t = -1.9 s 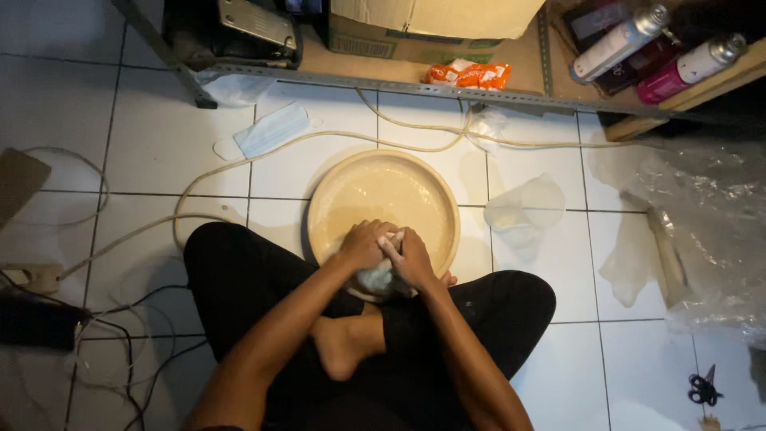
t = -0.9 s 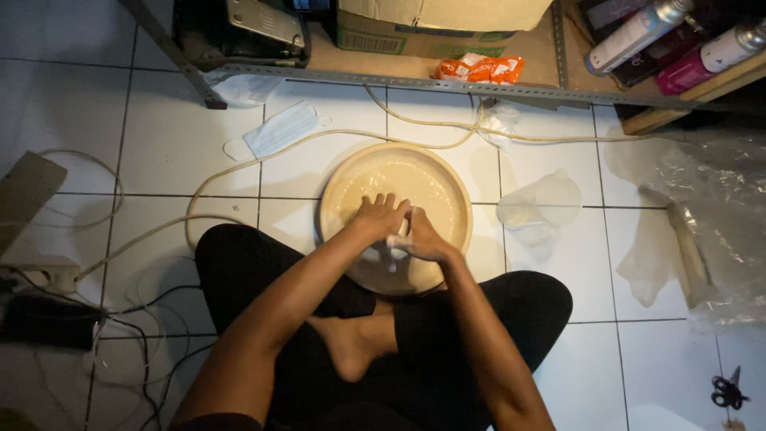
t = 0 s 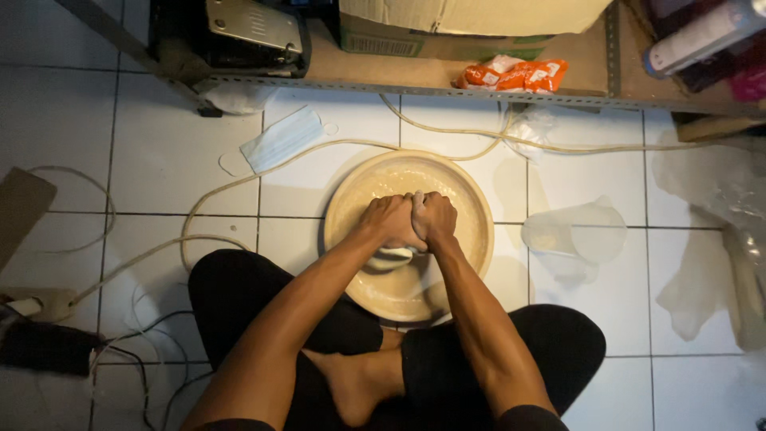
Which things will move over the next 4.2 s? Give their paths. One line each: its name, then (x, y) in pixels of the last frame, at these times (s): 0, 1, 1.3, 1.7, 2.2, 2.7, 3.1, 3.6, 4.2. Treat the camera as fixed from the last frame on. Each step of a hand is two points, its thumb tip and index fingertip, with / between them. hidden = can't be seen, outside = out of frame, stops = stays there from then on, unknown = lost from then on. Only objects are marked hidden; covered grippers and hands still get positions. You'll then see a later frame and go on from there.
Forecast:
lump of white dough: (399, 248) (404, 277) (400, 276) (393, 272) (404, 276) (394, 274) (379, 265) (390, 258) (398, 279)
left hand: (432, 244)/(411, 208) (399, 284)/(404, 249) (411, 277)/(404, 243) (422, 279)/(411, 234) (399, 306)/(398, 245) (379, 284)/(397, 240) (367, 276)/(371, 234) (387, 273)/(375, 240) (422, 276)/(411, 249)
right hand: (414, 195)/(417, 214) (398, 251)/(407, 257) (403, 235)/(415, 249) (417, 225)/(423, 235) (423, 261)/(451, 262) (407, 246)/(420, 270) (383, 246)/(398, 245) (410, 227)/(415, 239) (399, 254)/(405, 240)

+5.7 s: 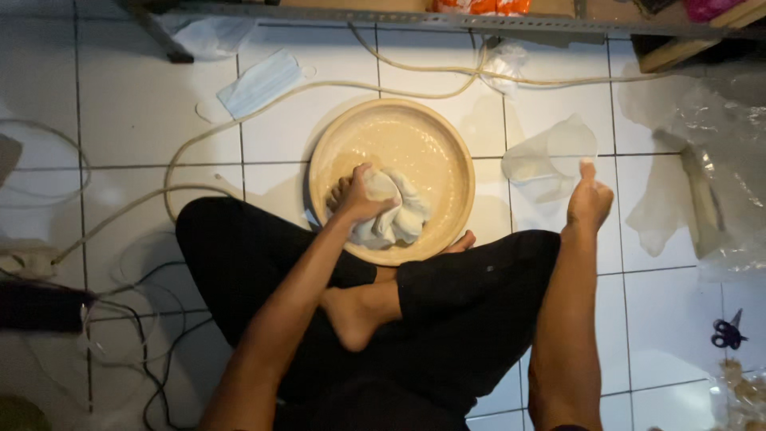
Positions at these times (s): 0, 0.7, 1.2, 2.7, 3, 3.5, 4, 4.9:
clear plastic measuring jug: (551, 160) (546, 158) (459, 202) (429, 196) (429, 194) (447, 191) (554, 174) (548, 170)
left hand: (396, 202)/(369, 167) (384, 200)/(374, 162) (382, 178)/(377, 160) (379, 178)/(377, 162) (377, 178)/(374, 163) (378, 169)/(380, 160) (389, 195)/(362, 171) (388, 217)/(360, 182)
right hand: (584, 160)/(580, 181) (579, 166)/(566, 188) (482, 196)/(499, 227) (434, 191)/(458, 201) (433, 190)/(458, 200) (469, 182)/(484, 202) (577, 186)/(567, 196) (410, 207)/(378, 168)

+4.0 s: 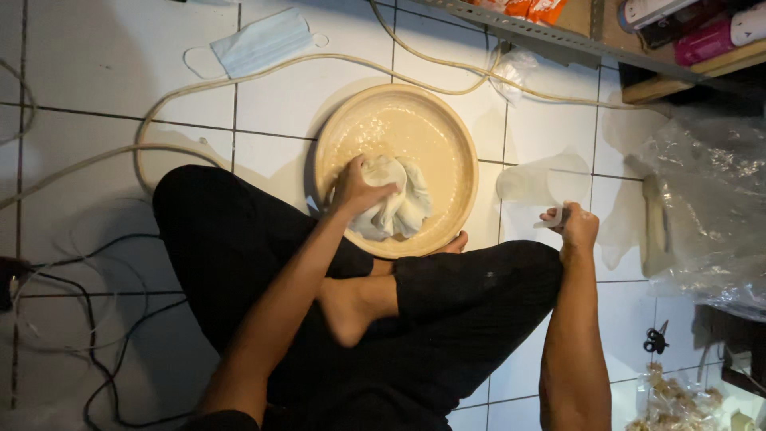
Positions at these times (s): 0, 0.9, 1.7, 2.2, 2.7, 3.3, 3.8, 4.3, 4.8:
lump of white dough: (388, 199) (389, 191) (391, 196) (394, 197) (388, 191) (390, 196) (404, 196) (404, 194) (395, 204)
left hand: (395, 187)/(365, 158) (391, 209)/(367, 170) (393, 201)/(375, 181) (394, 200)/(376, 154) (390, 196)/(375, 157) (375, 162)/(372, 169) (412, 166)/(419, 151) (412, 155)/(404, 165) (409, 160)/(401, 161)
right hand: (568, 200)/(556, 208) (415, 202)/(388, 158) (399, 191)/(395, 161) (423, 219)/(426, 189) (397, 216)/(415, 194) (430, 178)/(424, 183) (441, 161)/(415, 150) (431, 158)/(408, 171) (429, 158)/(409, 167)

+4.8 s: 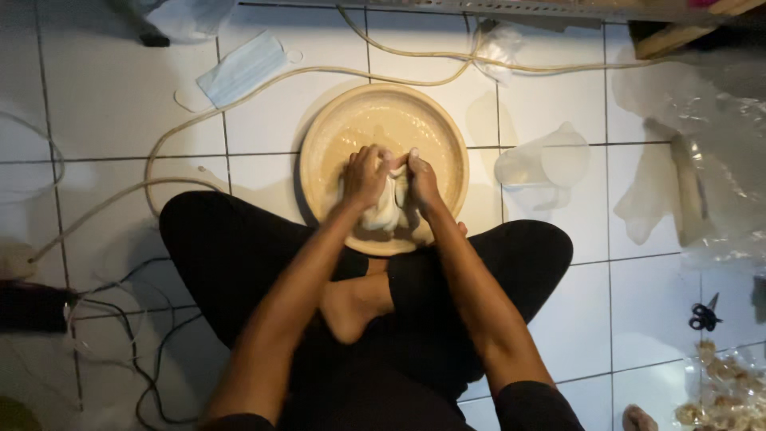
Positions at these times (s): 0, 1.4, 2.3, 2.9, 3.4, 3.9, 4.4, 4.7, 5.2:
lump of white dough: (385, 201) (381, 192) (380, 199) (382, 208) (383, 225) (397, 188) (383, 183) (386, 173) (376, 189)
left hand: (390, 157)/(384, 158) (383, 188)/(377, 147) (375, 198)/(383, 180) (384, 172)/(374, 175) (362, 226)/(366, 211) (368, 185)/(396, 139) (384, 206)/(398, 148) (401, 202)/(392, 150) (382, 186)/(384, 171)
right hand: (417, 151)/(399, 162) (396, 159)/(403, 173) (365, 216)/(393, 181) (396, 188)/(400, 177) (395, 236)/(397, 204) (410, 196)/(410, 170) (393, 179)/(395, 160) (392, 137)/(399, 166) (399, 162)/(409, 169)

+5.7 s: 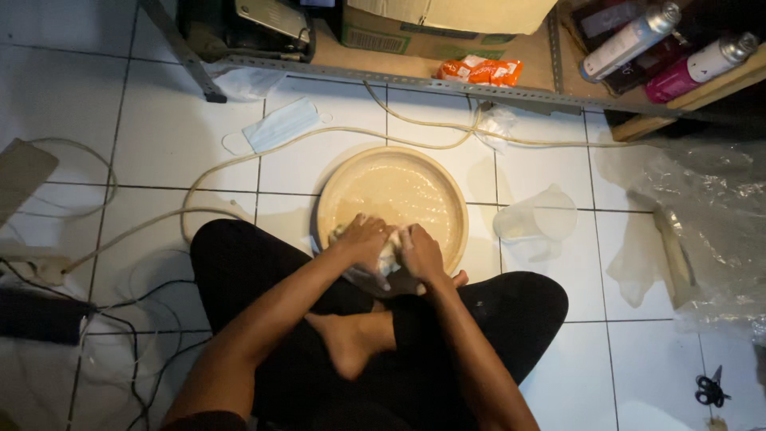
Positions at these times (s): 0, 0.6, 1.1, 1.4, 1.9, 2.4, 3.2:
lump of white dough: (383, 254) (376, 239) (383, 236) (393, 245) (391, 242) (373, 235) (393, 233)
left hand: (381, 275)/(392, 236) (398, 268)/(389, 227) (395, 262)/(391, 213) (397, 248)/(393, 220) (394, 240)/(384, 217) (375, 235)/(369, 215) (379, 227)/(378, 227)
right hand: (402, 229)/(406, 236) (395, 220)/(402, 233) (404, 211)/(417, 209) (419, 280)/(430, 232) (421, 269)/(431, 243) (371, 211)/(392, 210) (402, 210)/(409, 214)

